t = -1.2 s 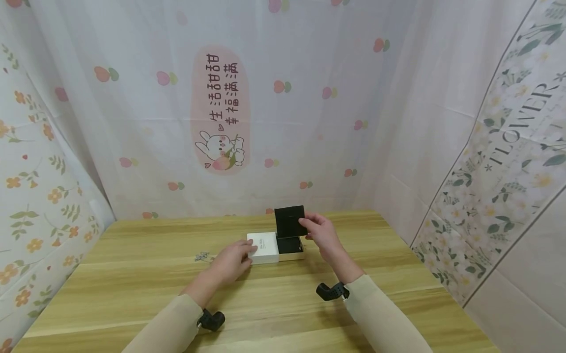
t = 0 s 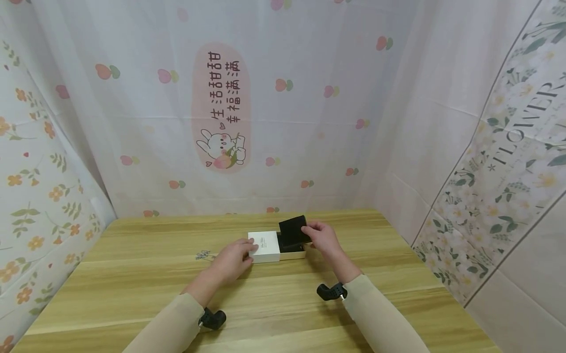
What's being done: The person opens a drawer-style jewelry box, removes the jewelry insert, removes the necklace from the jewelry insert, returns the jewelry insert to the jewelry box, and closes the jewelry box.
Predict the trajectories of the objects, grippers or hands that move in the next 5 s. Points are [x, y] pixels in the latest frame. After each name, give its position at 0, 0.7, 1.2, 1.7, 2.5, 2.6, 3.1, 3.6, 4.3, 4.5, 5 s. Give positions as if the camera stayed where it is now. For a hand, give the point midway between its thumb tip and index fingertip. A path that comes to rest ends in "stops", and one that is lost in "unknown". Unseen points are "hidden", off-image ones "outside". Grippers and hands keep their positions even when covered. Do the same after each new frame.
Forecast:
black square jewelry insert: [294, 230] [295, 237] [292, 239] [290, 240] [288, 242] stops
right hand: [306, 227] [307, 233] [305, 234] [303, 235] [299, 244] [299, 245] [303, 237] [308, 245] stops

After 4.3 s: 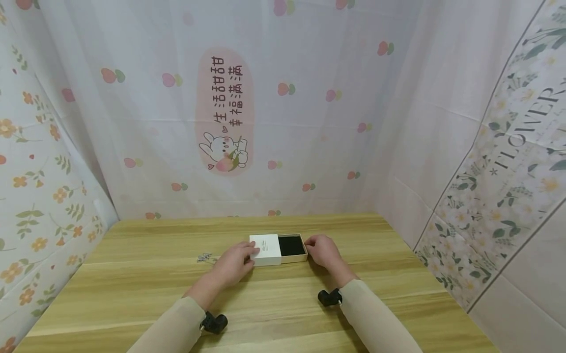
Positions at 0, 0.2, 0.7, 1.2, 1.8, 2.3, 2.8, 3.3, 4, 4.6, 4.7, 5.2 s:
right hand: [308, 247] [307, 247] [306, 247] [303, 247] [302, 248] [300, 248] [298, 249] [295, 249] [292, 249] [285, 250] stops

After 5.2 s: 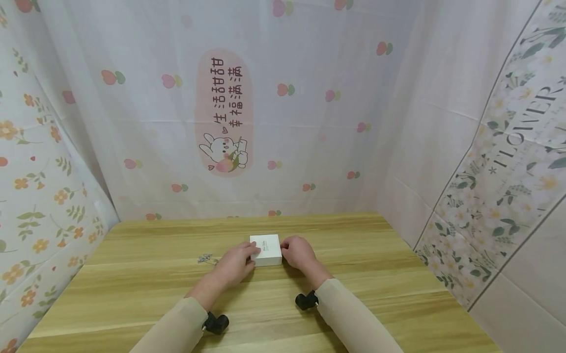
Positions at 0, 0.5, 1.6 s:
white jewelry box: [266, 250] [266, 249] [263, 229]
left hand: [260, 259] [261, 256] [277, 246]
right hand: [283, 251] [290, 251] [296, 251]

